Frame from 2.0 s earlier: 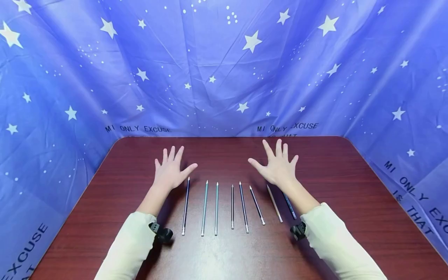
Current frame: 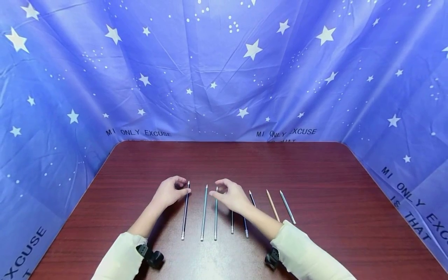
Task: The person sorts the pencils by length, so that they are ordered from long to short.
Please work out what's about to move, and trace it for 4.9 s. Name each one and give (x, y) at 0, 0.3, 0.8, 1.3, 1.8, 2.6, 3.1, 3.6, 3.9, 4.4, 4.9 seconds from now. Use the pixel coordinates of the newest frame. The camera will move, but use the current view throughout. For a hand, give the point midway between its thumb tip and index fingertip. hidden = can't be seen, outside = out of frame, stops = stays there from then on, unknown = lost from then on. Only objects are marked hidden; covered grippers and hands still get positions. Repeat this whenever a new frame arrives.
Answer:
right hand: (215, 189) (210, 193) (206, 197) (206, 196) (205, 196) (203, 200) (205, 200) (206, 200) (205, 203) (203, 205) (201, 202)

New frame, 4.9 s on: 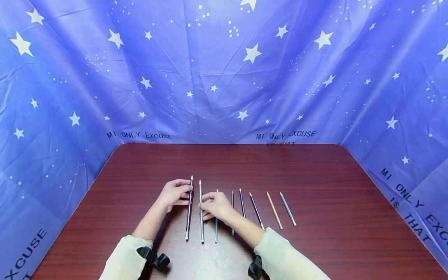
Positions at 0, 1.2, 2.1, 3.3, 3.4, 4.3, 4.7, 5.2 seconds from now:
dark blue pencil: (190, 208) (195, 203) (197, 203) (194, 190) (194, 187) (193, 172) (190, 172) (189, 176)
teal pencil: (202, 212) (210, 203) (212, 202) (215, 198) stops
left hand: (194, 186) (199, 181) (201, 179) (196, 168) (196, 166) (196, 153) (194, 156) (194, 161)
right hand: (202, 204) (210, 193) (212, 191) (215, 188) stops

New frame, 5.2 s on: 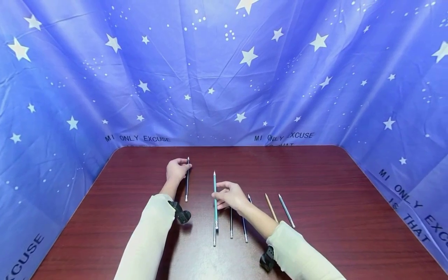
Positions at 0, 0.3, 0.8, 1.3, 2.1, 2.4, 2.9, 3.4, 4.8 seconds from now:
teal pencil: (216, 202) (216, 202) (218, 196) (219, 193) (212, 183) (211, 183) (207, 183) (203, 182) (196, 181)
right hand: (216, 191) (216, 191) (219, 187) (219, 183) (214, 174) (212, 174) (208, 174) (204, 173) (198, 173)

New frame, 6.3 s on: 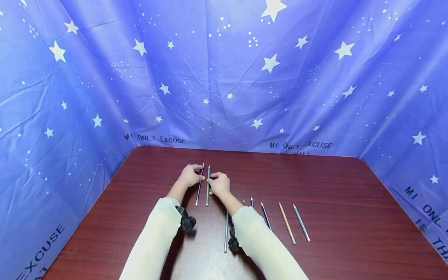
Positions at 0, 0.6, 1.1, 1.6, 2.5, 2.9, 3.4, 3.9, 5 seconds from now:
left hand: (206, 172) (206, 173) (206, 173) (207, 172) (215, 169) (221, 174) (225, 182) (232, 195) (234, 207)
right hand: (210, 178) (209, 178) (213, 177) (218, 178) (232, 180) (239, 182) (247, 191) (253, 202) (253, 208)

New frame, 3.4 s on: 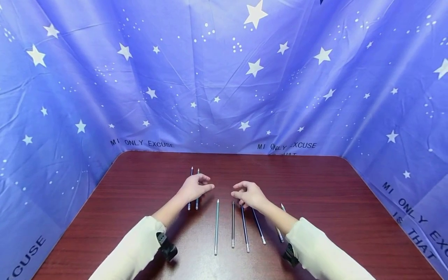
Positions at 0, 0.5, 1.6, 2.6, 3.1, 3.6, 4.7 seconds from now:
teal pencil: (217, 226) (217, 226) (217, 227) (212, 223) (210, 220) (214, 219) (219, 215)
dark blue pencil: (245, 226) (245, 226) (244, 225) (245, 226) (245, 222) (244, 219) (242, 215)
left hand: (215, 184) (221, 197) (223, 209) (219, 205) (219, 203) (220, 200) (222, 195)
right hand: (236, 193) (242, 203) (243, 209) (241, 210) (241, 209) (242, 205) (242, 201)

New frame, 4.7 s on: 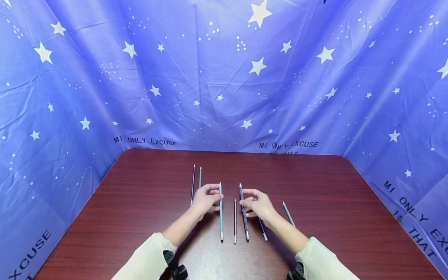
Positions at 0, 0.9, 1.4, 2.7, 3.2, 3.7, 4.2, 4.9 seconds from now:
teal pencil: (221, 212) (213, 190) (211, 184) stops
dark blue pencil: (244, 212) (244, 212) (244, 214) (245, 213) (245, 214) (245, 214) (244, 210) (238, 195)
left hand: (224, 192) (216, 172) (214, 167) (213, 171) stops
right hand: (244, 198) (245, 198) (244, 200) (245, 200) (246, 200) (246, 200) (244, 195) (239, 181)

